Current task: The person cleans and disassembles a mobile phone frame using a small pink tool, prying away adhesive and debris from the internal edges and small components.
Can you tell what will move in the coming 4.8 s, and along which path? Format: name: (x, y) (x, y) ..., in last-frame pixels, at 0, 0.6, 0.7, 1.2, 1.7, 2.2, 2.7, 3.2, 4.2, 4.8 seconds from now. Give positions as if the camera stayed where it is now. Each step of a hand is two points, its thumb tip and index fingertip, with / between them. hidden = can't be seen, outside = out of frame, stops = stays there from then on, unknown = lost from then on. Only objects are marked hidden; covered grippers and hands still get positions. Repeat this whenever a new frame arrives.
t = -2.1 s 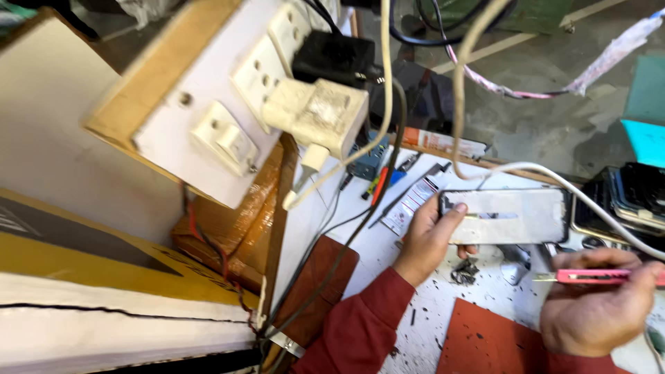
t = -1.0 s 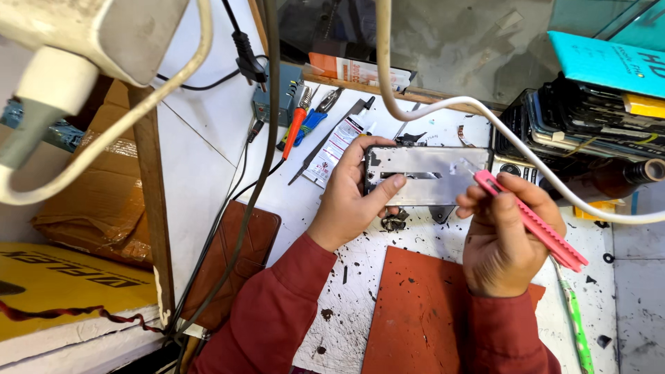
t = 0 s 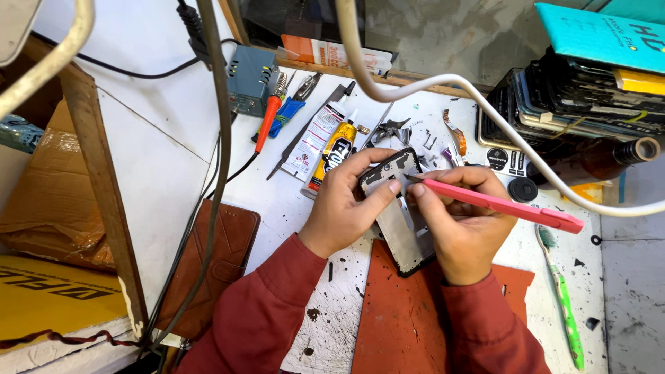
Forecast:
gray phone frame with black rim: (405, 212) (405, 220) (406, 219) (407, 221) (408, 222) (409, 222) (410, 223) (412, 225) stops
pink utility knife: (499, 205) (499, 225) (499, 226) (497, 234) (492, 240) (500, 238) (495, 240) (493, 244) (497, 246) (500, 247)
left hand: (395, 185)/(395, 158) (398, 195)/(398, 172) (398, 194)/(398, 171) (400, 198)/(400, 174) (399, 199)/(400, 174) (402, 199)/(402, 173) (402, 201)/(402, 173) (403, 202)/(405, 177) (405, 205)/(406, 178) (405, 207)/(408, 180)
right hand: (421, 187)/(445, 180) (417, 191)/(446, 192) (412, 191)/(443, 190) (413, 193)/(441, 195) (414, 192)/(440, 195) (417, 192)/(443, 196) stops

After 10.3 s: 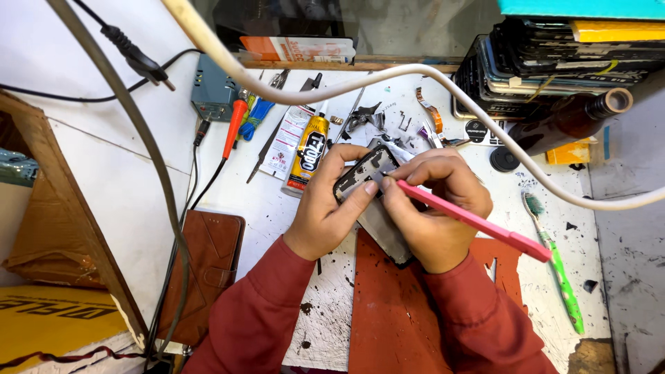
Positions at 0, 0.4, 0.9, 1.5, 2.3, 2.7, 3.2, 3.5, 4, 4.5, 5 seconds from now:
pink utility knife: (472, 218) (470, 226) (473, 232) (492, 226) (483, 203) (463, 211) (468, 211) (472, 214) (472, 216) (479, 219) (481, 223)
left hand: (371, 184)/(369, 158) (375, 193)/(376, 162) (378, 197)/(376, 163) (380, 192)/(376, 162) (370, 178)/(366, 156) (367, 178)/(365, 154) (373, 182)/(370, 154) (375, 185)/(371, 155) (374, 187)/(373, 157) (377, 189)/(375, 158) (380, 190)/(378, 159)
right hand: (389, 179)/(411, 181) (387, 179)/(410, 183) (392, 176)/(415, 183) (406, 174)/(430, 179) (404, 166)/(426, 159) (388, 176)/(403, 173) (387, 175)/(404, 169) (391, 171)/(409, 170) (389, 177)/(405, 172) (394, 174)/(411, 174) (396, 175)/(413, 174)

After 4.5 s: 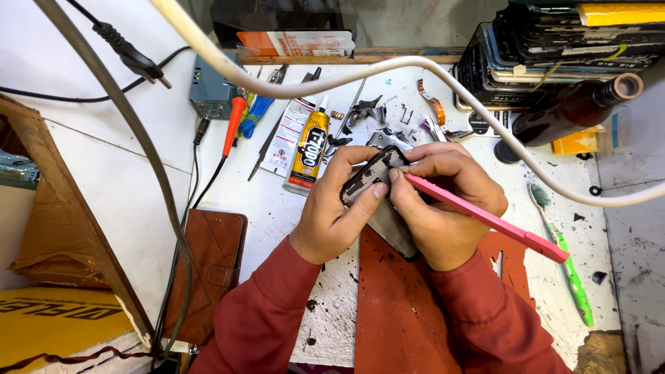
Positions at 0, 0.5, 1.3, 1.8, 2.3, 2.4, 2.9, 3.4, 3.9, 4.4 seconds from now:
pink utility knife: (484, 216) (486, 220) (488, 224) (492, 212) (476, 201) (476, 202) (476, 199) (476, 197) (476, 197) (470, 200)
left hand: (379, 187)/(377, 156) (382, 188)/(380, 156) (383, 191)/(381, 160) (382, 190)/(374, 148) (380, 178)/(378, 153) (380, 177)/(376, 157) (336, 153)/(349, 153) (331, 146)/(343, 142) (339, 148)/(335, 149) (349, 166)/(348, 145)
right hand: (397, 172)/(414, 171) (399, 173)/(416, 172) (403, 173)/(418, 175) (404, 176)/(420, 172) (388, 182)/(405, 172) (386, 182)/(403, 173) (388, 180)/(407, 172) (389, 178)/(406, 167) (390, 177)/(408, 166) (383, 177)/(403, 166)

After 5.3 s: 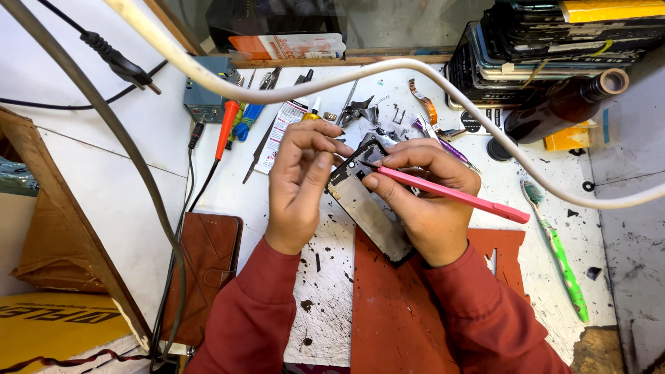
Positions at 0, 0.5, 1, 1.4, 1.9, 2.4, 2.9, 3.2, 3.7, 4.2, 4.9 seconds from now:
pink utility knife: (451, 193) (452, 193) (452, 193) (451, 198) (458, 201) (474, 185) (457, 186) (445, 220) (428, 235) (444, 219) (457, 205)
left hand: (326, 153)/(332, 148) (313, 146)/(317, 141) (324, 147)/(315, 131) (326, 147)/(310, 138) (354, 172)/(347, 138) (346, 169)/(338, 139) (348, 162)/(337, 155) (348, 168)/(338, 158) (339, 164)/(337, 161) (324, 159)/(323, 151) (311, 141)/(299, 118)
right hand: (368, 179)/(386, 164) (368, 177)/(387, 165) (368, 177)/(387, 165) (373, 175)/(387, 163) (381, 175)/(393, 167) (410, 144)/(402, 137) (373, 182)/(380, 163) (361, 199)/(374, 168) (359, 201)/(368, 172) (382, 176)/(390, 159) (390, 166)/(398, 151)

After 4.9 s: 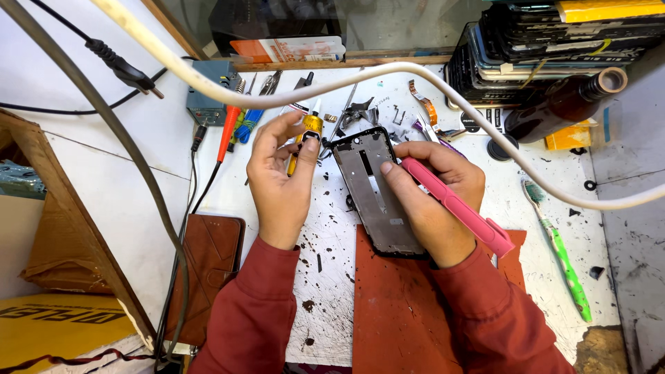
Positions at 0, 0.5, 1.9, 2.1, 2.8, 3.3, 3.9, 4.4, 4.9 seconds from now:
gray phone frame with black rim: (380, 192) (379, 190) (382, 192) (372, 196) (364, 203) (365, 209) (367, 209) (374, 211) (374, 212)
pink utility knife: (456, 206) (465, 197) (468, 193) (457, 194) (447, 181) (453, 192) (458, 198) (463, 209) (468, 208)
left hand: (312, 143)/(299, 120) (319, 139)/(300, 127) (330, 153)/(324, 123) (349, 167)/(346, 146) (354, 169)/(342, 154) (361, 178)/(351, 162) (363, 179)/(354, 166) (367, 180)/(360, 166) (363, 178)/(362, 168)
right hand: (390, 168)/(397, 152) (393, 164)/(398, 150) (392, 168)/(396, 156) (399, 154)/(392, 144) (379, 170)/(388, 151) (378, 177)/(393, 163) (378, 177)/(393, 168) (383, 174)/(397, 169) (384, 179)/(400, 175)

